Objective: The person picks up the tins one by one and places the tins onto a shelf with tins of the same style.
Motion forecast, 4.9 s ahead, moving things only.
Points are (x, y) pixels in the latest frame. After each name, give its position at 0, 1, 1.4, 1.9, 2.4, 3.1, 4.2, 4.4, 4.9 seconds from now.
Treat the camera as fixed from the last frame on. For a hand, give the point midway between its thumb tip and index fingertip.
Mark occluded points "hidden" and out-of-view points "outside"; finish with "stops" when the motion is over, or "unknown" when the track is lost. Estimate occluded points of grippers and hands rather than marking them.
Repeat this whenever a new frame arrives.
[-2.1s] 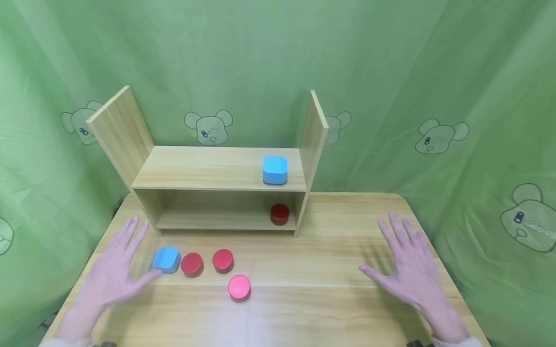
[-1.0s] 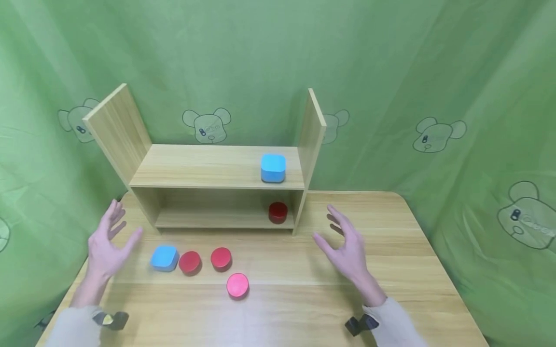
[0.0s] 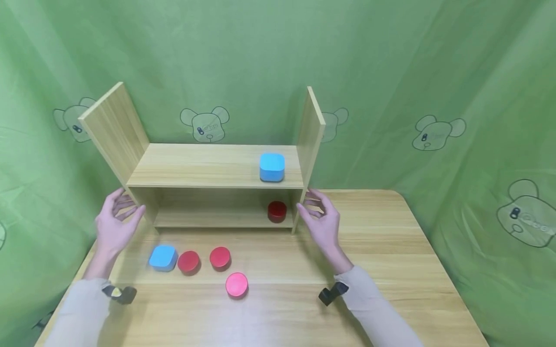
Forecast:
wooden two-tier shelf: (218, 175) (218, 175) (219, 176) (222, 177) (233, 177) (248, 178) (269, 176) (272, 176) (276, 175)
left hand: (151, 198) (151, 195) (150, 195) (154, 195) (163, 196) (179, 196) (200, 194) (203, 194) (207, 193)
right hand: (316, 197) (316, 194) (316, 194) (320, 195) (330, 196) (345, 197) (363, 196) (366, 195) (370, 195)

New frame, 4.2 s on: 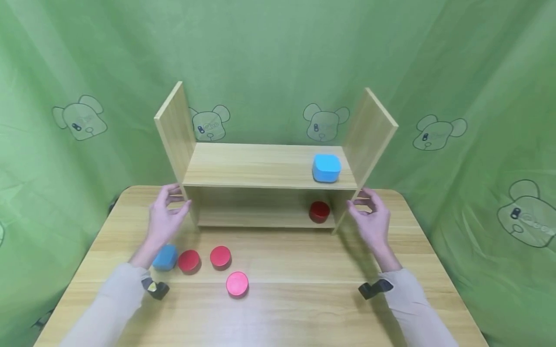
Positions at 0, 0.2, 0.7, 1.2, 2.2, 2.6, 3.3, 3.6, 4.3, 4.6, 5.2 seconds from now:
left hand: (201, 193) (203, 193) (208, 193) (208, 193) (197, 215) (187, 226) (182, 248) (183, 251) (184, 254) (180, 254) (178, 249)

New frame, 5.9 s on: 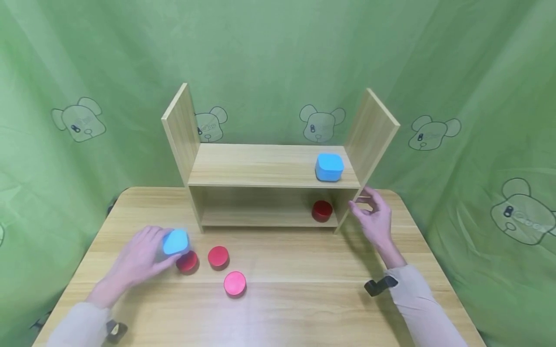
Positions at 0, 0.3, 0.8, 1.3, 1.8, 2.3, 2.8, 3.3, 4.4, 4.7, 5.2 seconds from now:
blue square tin: (175, 243) (186, 240) (205, 233) (225, 224) (242, 215) (264, 201) (281, 187) (291, 178) (300, 171) stops
left hand: (192, 241) (201, 238) (219, 233) (241, 223) (258, 213) (278, 201) (295, 187) (304, 179) (313, 167) stops

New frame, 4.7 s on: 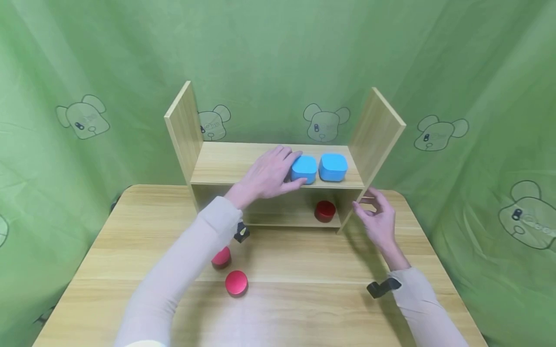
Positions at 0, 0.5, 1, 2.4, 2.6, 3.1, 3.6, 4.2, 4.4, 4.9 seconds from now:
left hand: (317, 166) (313, 165) (298, 176) (252, 212) (244, 217) (227, 233) (213, 247) (206, 254) (205, 256) (205, 258)

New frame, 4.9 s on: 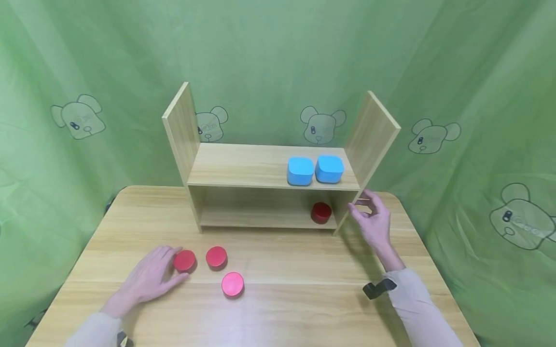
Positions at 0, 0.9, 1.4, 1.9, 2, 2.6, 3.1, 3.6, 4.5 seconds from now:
red round tin: (185, 262) (186, 261) (189, 256) (199, 252) (202, 251) (223, 248) (242, 249) (260, 245) (277, 234)
left hand: (201, 259) (202, 260) (206, 255) (214, 251) (218, 250) (240, 248) (257, 248) (274, 245) (290, 233)

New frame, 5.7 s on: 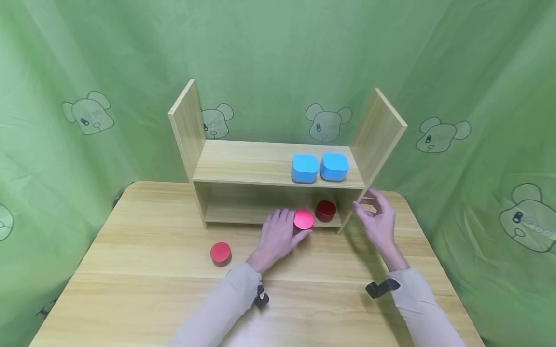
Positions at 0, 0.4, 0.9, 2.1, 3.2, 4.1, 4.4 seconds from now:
left hand: (315, 222) (316, 220) (315, 219) (315, 218) (307, 217) (265, 230) (254, 236)

